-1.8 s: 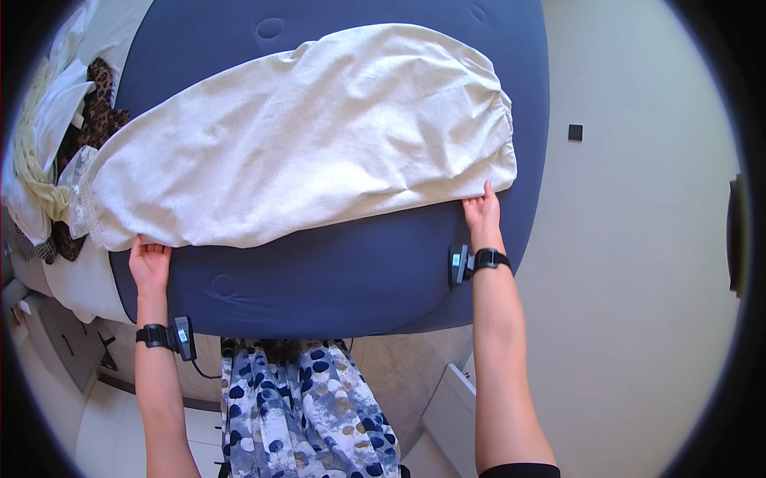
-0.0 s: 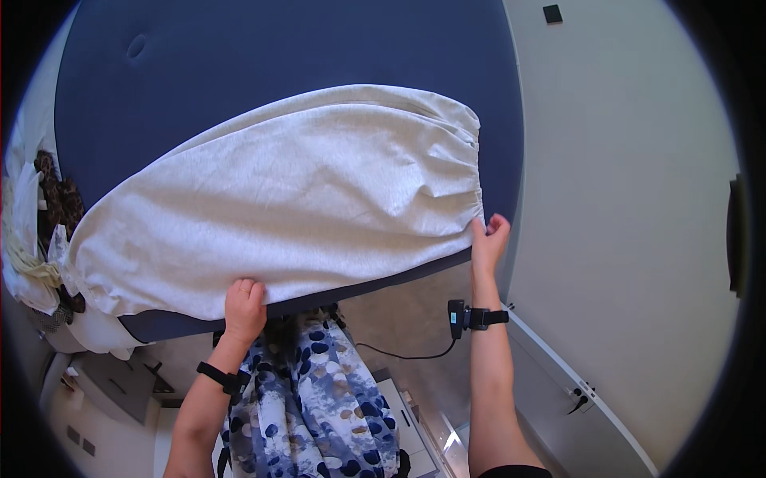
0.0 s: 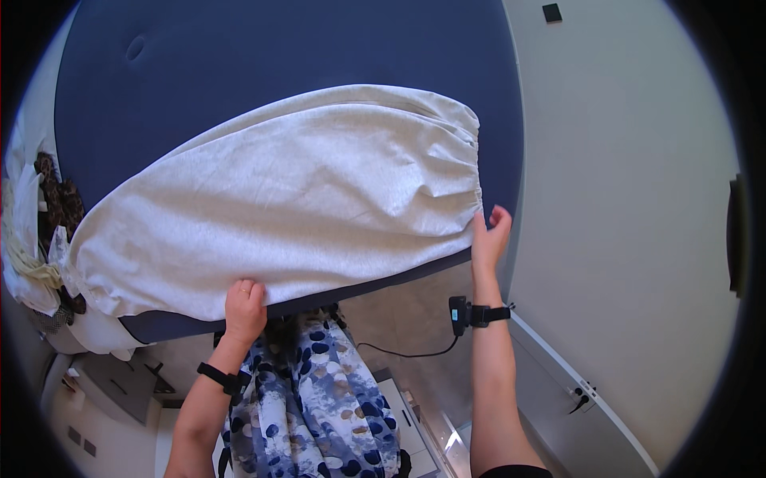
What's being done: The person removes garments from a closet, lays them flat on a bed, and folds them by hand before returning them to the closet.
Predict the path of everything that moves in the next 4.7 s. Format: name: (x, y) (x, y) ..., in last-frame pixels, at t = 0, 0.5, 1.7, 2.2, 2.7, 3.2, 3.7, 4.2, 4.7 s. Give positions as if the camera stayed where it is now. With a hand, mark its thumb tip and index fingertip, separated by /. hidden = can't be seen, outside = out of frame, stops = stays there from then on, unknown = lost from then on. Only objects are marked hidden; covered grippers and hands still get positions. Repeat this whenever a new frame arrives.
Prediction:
off-white sweatpants: (293, 197) (284, 207) (268, 211) (270, 204) (278, 207) (269, 212) (245, 218) (258, 198) (268, 194)
left hand: (257, 298)/(260, 289) (257, 308)/(259, 306) (129, 194)/(127, 195) (190, 208)/(172, 186) (263, 309)/(260, 296) (246, 317)/(246, 314) (254, 320)/(252, 316) (124, 293)/(129, 284) (127, 275)/(124, 267)
right hand: (481, 210)/(496, 205) (472, 114)/(479, 113) (470, 126)/(478, 125) (433, 142)/(435, 121) (452, 238)/(461, 228) (472, 219)/(477, 212) (405, 255)/(410, 239) (306, 301)/(291, 288) (309, 294)/(299, 287)

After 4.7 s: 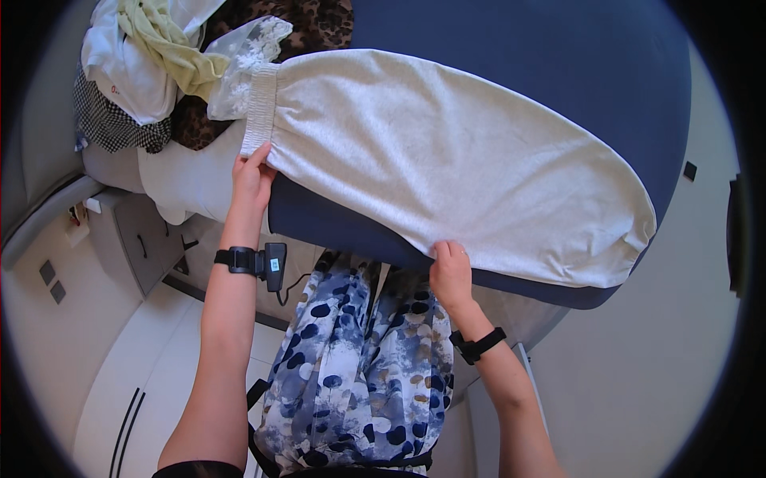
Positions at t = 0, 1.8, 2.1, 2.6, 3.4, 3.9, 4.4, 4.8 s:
off-white sweatpants: (455, 161) (524, 199) (524, 198) (526, 200) (493, 186) (476, 177) (484, 181) (491, 184)
left hand: (268, 141)/(264, 133) (446, 63)/(445, 59) (443, 62)/(441, 62) (443, 66)/(438, 64) (337, 134)/(328, 123) (399, 183)/(402, 159) (444, 265)/(457, 245) (441, 253)/(445, 251)
right hand: (438, 259)/(436, 248) (402, 234)/(400, 231) (404, 231)/(406, 228) (417, 253)/(417, 251) (440, 243)/(440, 240) (534, 268)/(528, 266) (547, 260)/(549, 260) (549, 257)/(552, 261)

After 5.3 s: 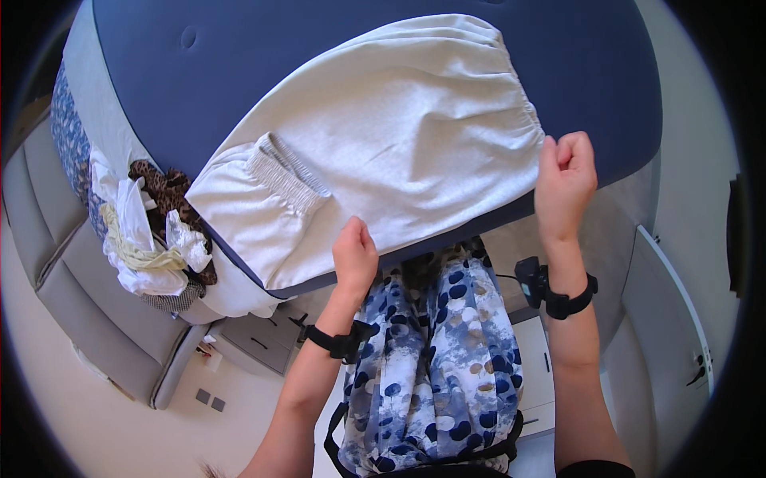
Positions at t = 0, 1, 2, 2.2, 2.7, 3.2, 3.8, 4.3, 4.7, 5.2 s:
off-white sweatpants: (365, 149) (323, 176) (346, 155) (344, 154) (334, 154) (326, 167) (332, 161) (289, 188) (347, 161) (352, 157)
left hand: (368, 224)/(361, 233) (370, 245)/(356, 226) (300, 232)/(276, 224) (305, 233)/(281, 225) (308, 236)/(288, 228) (311, 243)/(290, 232) (313, 247)/(301, 236) (205, 207)/(201, 186) (214, 186)/(213, 164) (216, 173)/(209, 163)
right hand: (551, 134)/(563, 159) (278, 189)/(287, 170) (297, 174)/(294, 148) (273, 162)/(267, 140) (322, 155)/(353, 131) (339, 192)/(350, 172) (321, 169)/(329, 155) (305, 270)/(301, 254) (330, 222)/(346, 197) (341, 188)/(362, 159)

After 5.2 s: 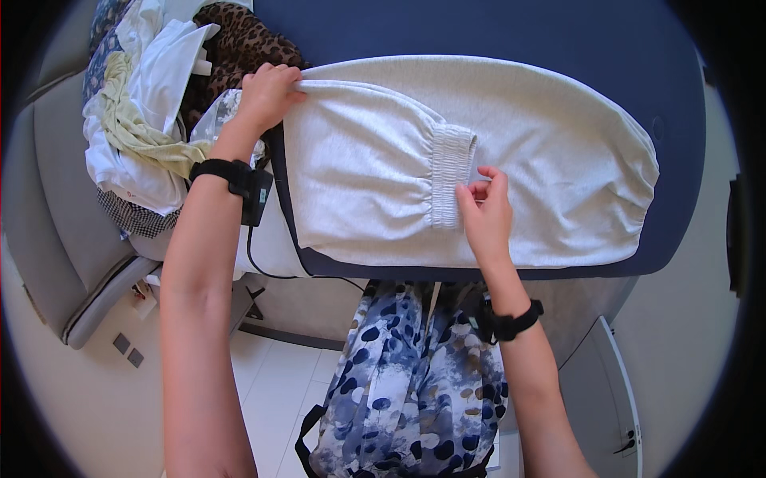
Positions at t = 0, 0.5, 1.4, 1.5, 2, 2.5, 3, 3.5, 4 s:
off-white sweatpants: (461, 161) (459, 162) (482, 172) (478, 170) (472, 165) (470, 168) (456, 158) (388, 169) (408, 158)
left hand: (300, 92)/(298, 78) (297, 91)/(294, 76) (430, 191)/(423, 144) (423, 188)/(416, 144) (525, 194)/(535, 153) (569, 194)/(547, 161) (537, 220)/(533, 168) (287, 200)/(270, 165) (321, 189)/(306, 179)
right hand: (453, 184)/(477, 169) (455, 167)/(474, 151) (576, 236)/(580, 234) (595, 243)/(601, 248) (568, 233)/(566, 223) (553, 249)/(570, 229) (545, 274)/(539, 262) (509, 219)/(495, 221) (498, 211)/(505, 210)

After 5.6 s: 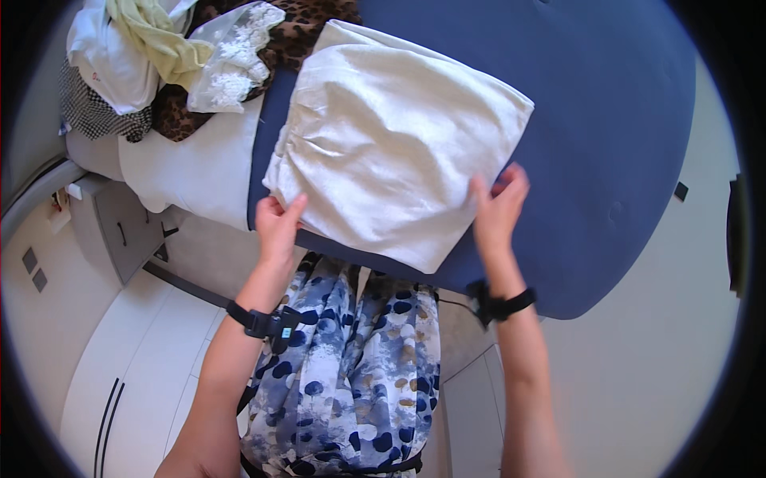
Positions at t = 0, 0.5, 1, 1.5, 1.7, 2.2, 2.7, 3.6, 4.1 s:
off-white sweatpants: (395, 143) (390, 144) (375, 144) (486, 177) (491, 191) (505, 222) (481, 353) (337, 447) (299, 450)
left hand: (308, 194)/(292, 190) (295, 111)/(289, 100) (289, 142)/(288, 127) (440, 174)/(427, 155) (456, 174)/(431, 149) (490, 218)/(479, 181) (517, 365)/(532, 322) (370, 477)/(381, 463) (320, 473)/(326, 468)
right hand: (483, 174)/(514, 161) (452, 214)/(464, 207) (446, 190)/(448, 175) (545, 227)/(549, 214) (547, 248)/(545, 244) (525, 283)/(528, 270) (485, 401)/(496, 383) (305, 467)/(311, 459) (269, 455)/(268, 450)

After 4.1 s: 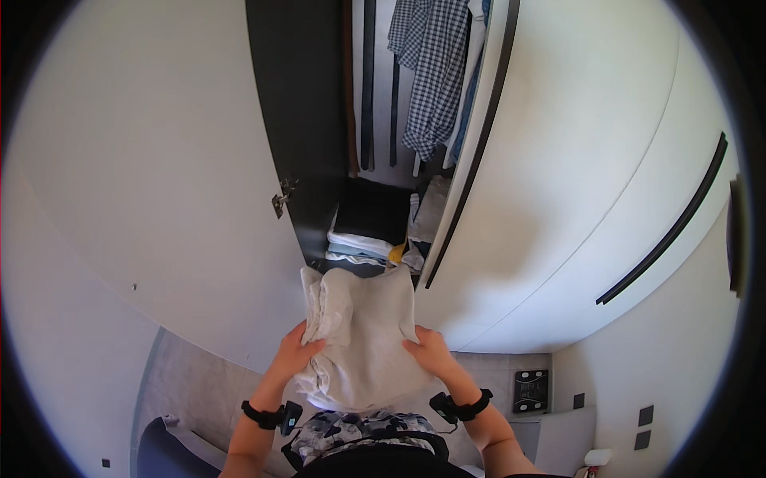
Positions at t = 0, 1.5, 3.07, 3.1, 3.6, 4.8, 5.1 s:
off-white sweatpants: (361, 337) (370, 222) (370, 222) (370, 222) hidden hidden hidden
left hand: (323, 339)/(321, 321) (357, 264)/(345, 249) outside outside outside unknown
right hand: (402, 341)/(408, 334) (379, 262)/(387, 246) (255, 399)/(255, 396) (249, 403)/(250, 400) (192, 474)/(189, 473) outside outside

